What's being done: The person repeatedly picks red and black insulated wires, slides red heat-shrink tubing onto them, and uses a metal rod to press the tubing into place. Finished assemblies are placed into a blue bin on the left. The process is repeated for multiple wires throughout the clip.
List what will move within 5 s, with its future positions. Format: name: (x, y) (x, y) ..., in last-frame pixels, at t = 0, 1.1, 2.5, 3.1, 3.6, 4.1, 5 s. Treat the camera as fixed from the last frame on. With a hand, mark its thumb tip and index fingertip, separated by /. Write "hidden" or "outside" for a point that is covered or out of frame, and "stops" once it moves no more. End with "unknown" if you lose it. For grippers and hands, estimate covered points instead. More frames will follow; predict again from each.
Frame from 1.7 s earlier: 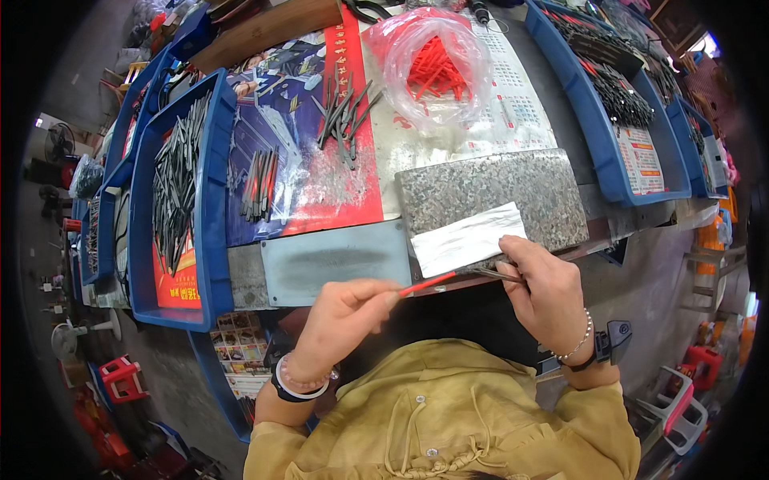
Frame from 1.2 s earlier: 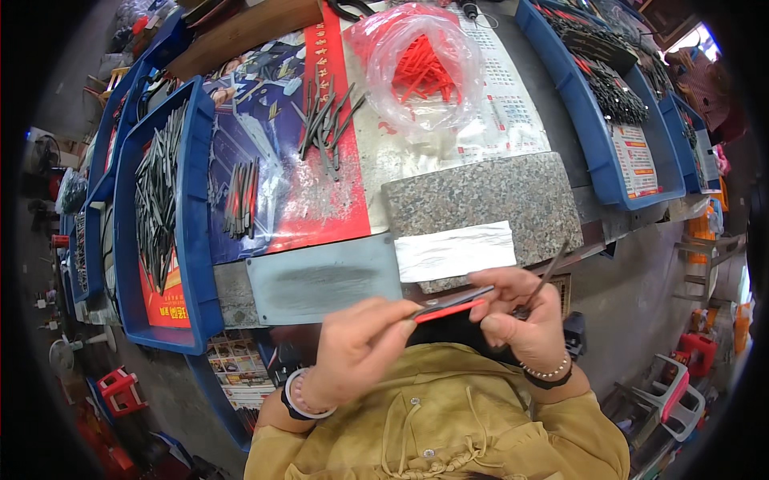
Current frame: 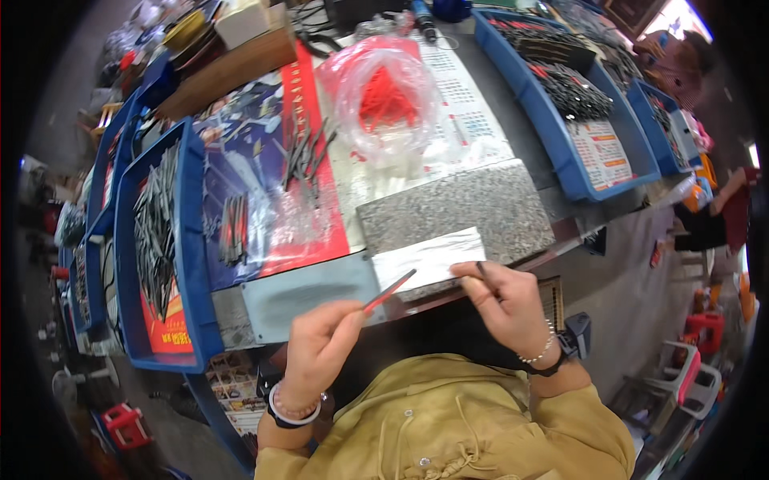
black-handled screwdriver: (490, 284) (515, 310) (453, 304) (479, 297) (497, 282) (527, 284) (477, 303)
black stick with red inlay: (382, 296) (404, 296) (408, 284) (422, 278) (427, 277) (432, 274) (424, 322)
left hand: (357, 315)/(367, 314) (380, 303)/(382, 310) (397, 297)/(397, 287) (398, 294)/(396, 286) (396, 293)/(396, 289) (396, 290)/(396, 286) (390, 337)/(389, 338)
right hand: (468, 284)/(460, 270) (507, 313)/(457, 284) (402, 302)/(427, 291) (439, 298)/(433, 269) (526, 311)/(469, 260) (474, 263)/(467, 258) (450, 304)/(431, 294)

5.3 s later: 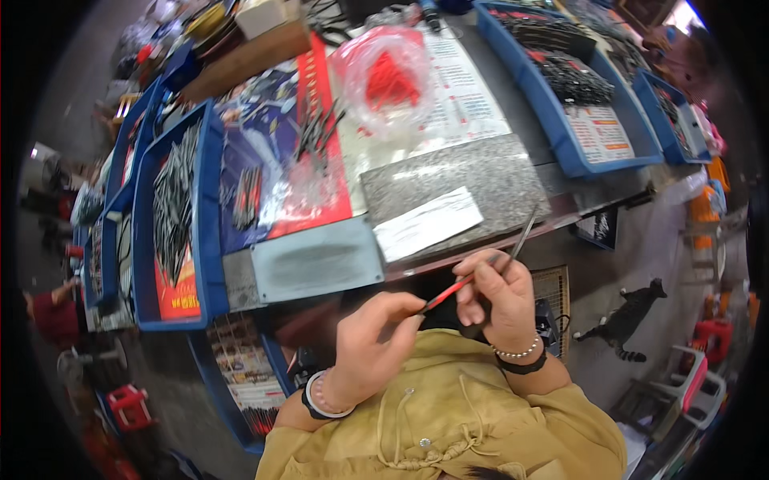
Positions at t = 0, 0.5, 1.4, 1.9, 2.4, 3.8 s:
black-handled screwdriver: (505, 264) (478, 270) (469, 270) (483, 268) (484, 270) (533, 249)
black stick with red inlay: (447, 293) (433, 291) (425, 298) (425, 297) (422, 300) hidden
left hand: (409, 318)/(413, 307) (416, 308)/(428, 301) (408, 316)/(418, 314) (403, 321)/(404, 302) (395, 322)/(390, 304) (280, 272)/(321, 262)
right hand: (480, 264)/(459, 272) (451, 265)/(438, 276) (437, 269)/(430, 272) (451, 273)/(437, 270) (456, 276)/(441, 270) (503, 253)/(500, 250)

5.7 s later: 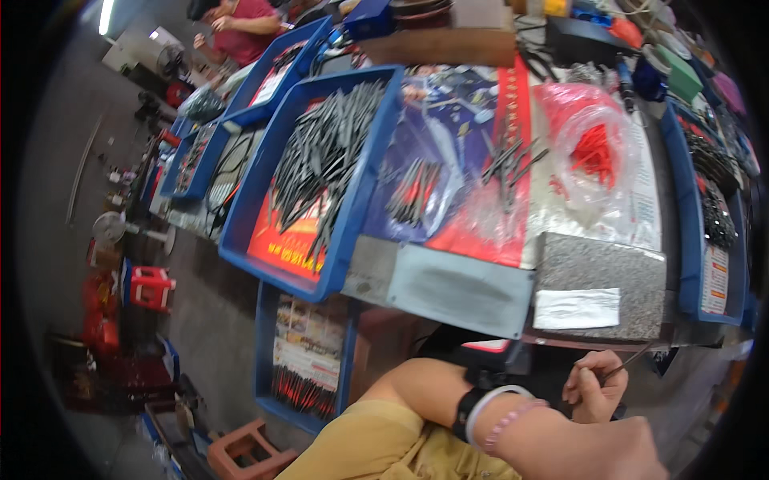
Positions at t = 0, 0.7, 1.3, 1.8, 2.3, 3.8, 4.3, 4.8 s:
black-handled screwdriver: (607, 374) (603, 372) (619, 351) (605, 327) (570, 164) (568, 411) (551, 419) (538, 426)
thin black plastic stick: hidden (485, 165) (554, 376) (526, 354) (481, 361) (533, 388) (528, 380) (516, 376)
red plastic strip: hidden hidden hidden hidden hidden (536, 370) (527, 365) (518, 372)
right hand: (582, 368)/(582, 364) (574, 370)/(569, 363) (584, 362)/(584, 343) (572, 327)/(570, 331) (579, 173)/(582, 168) (549, 393)/(547, 376) (536, 398)/(540, 374) (519, 402)/(527, 380)

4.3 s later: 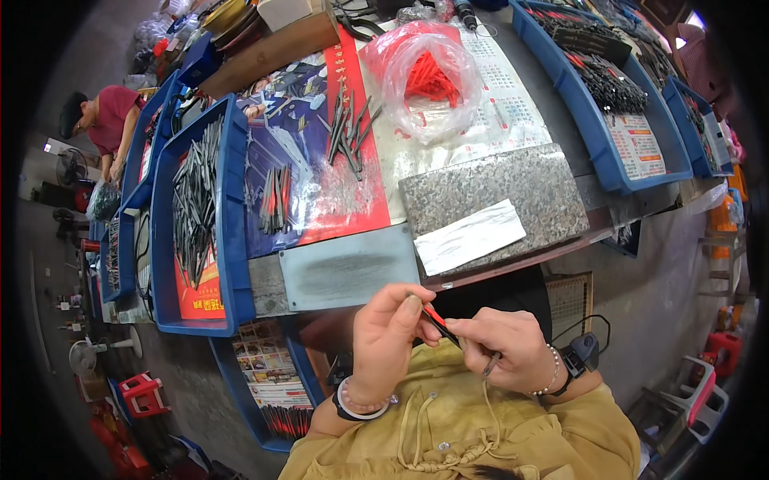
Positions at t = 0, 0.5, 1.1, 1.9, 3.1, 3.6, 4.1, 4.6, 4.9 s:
black-handled screwdriver: (494, 360) (485, 371) (492, 378) (504, 268) (562, 243) (578, 271) (493, 261) (471, 269) (513, 245)
thin black plastic stick: (445, 331) (431, 331) (450, 334) (430, 267) (420, 266) (469, 249) (451, 257) stops
red plastic strip: (435, 317) (432, 327) (450, 331) (434, 264) (420, 265) (474, 247) (450, 257) stops
left hand: (410, 299)/(424, 295) (410, 309)/(425, 304) (430, 328)/(443, 328) (410, 270)/(415, 277) (396, 280)/(408, 275) (448, 269)/(456, 247) (430, 273)/(427, 264) stops
right hand: (469, 344)/(451, 322) (456, 354)/(444, 331) (492, 341)/(473, 331) (507, 263)/(508, 249) (575, 240)/(528, 231) (633, 308)/(562, 243) (476, 266)/(471, 252) (423, 268)/(439, 258) (482, 237)/(473, 232)

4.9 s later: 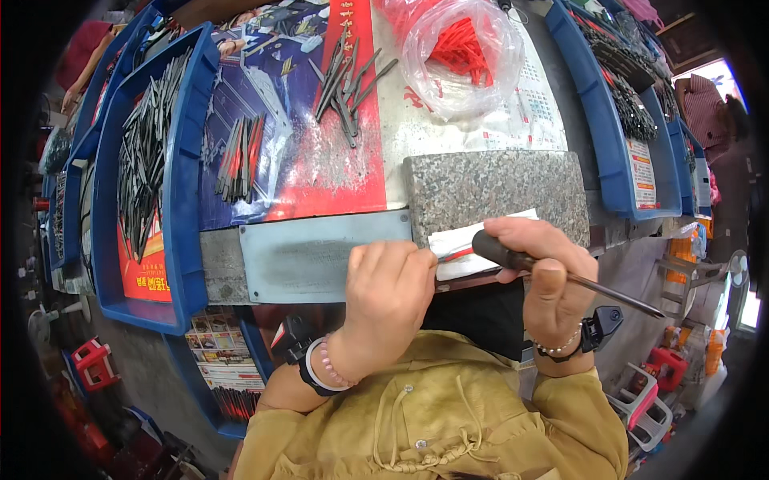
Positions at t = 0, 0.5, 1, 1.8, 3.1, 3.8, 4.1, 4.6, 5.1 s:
black-handled screwdriver: (553, 271) (498, 285) (595, 258) (528, 302) (512, 294) (517, 295) (520, 290) (518, 297) (515, 291)
thin black plastic stick: (457, 254) (474, 245) (460, 250) (465, 323) (461, 318) (463, 316) (464, 325) (471, 316) (462, 315)
red plastic strip: (458, 253) (461, 250) (464, 248) (466, 322) (459, 319) (461, 317) (465, 317) (470, 318) (461, 315)
left hand: (428, 269)/(431, 261) (426, 267)/(429, 261) (416, 259)/(422, 255) (435, 341)/(438, 319) (433, 332)/(452, 328) (434, 338)/(447, 331) (435, 332)/(455, 352) (445, 343)/(455, 331) (440, 337)/(447, 327)
right hand: (527, 259)/(501, 242) (447, 278)/(457, 259) (585, 234)/(558, 234) (498, 300)/(483, 300) (479, 292)/(469, 297) (489, 289)/(472, 293) (489, 289)/(470, 301) (478, 304)/(468, 300) (476, 294)/(464, 296)

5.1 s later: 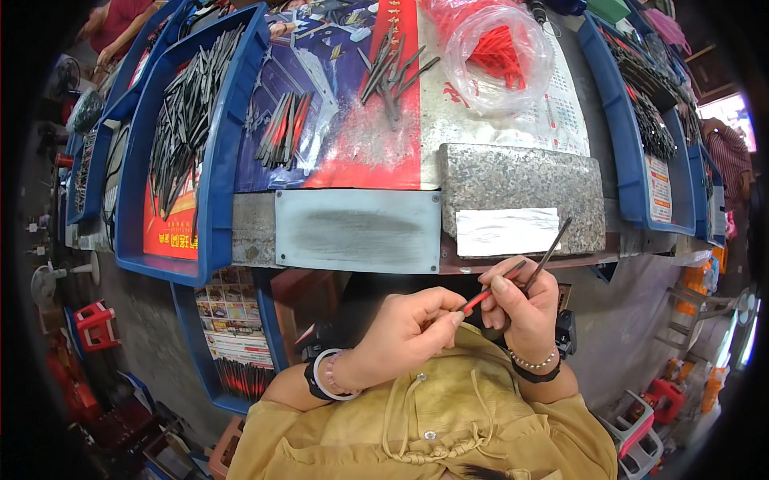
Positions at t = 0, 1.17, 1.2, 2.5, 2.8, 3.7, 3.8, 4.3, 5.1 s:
black-handled screwdriver: (532, 278) (589, 283) (584, 282) (612, 317) (590, 309) (562, 313) (568, 311) (584, 265) (486, 62)
thin black plastic stick: (481, 298) (511, 245) (509, 246) (297, 116) (299, 125) stops
red plastic strip: (479, 298) (511, 244) (509, 244) (298, 113) (299, 124) stops
thin black plastic stick: hidden hidden hidden hidden hidden (369, 78) (379, 102) (492, 282) (414, 320)
left hand: (457, 318)/(465, 310) (475, 258)/(481, 250) (475, 258)/(480, 251) (284, 142)/(282, 146) (286, 149)/(280, 146) (354, 69)/(341, 76) (373, 108)/(368, 117) (439, 301)/(441, 292) (378, 313)/(385, 305)
right hand: (496, 278)/(484, 279) (620, 284)/(567, 250) (611, 282)/(560, 249) (617, 308)/(583, 278) (579, 300)/(546, 288) (543, 307)/(525, 302) (547, 298)/(533, 286) (541, 269)/(537, 257) (491, 74)/(496, 76)

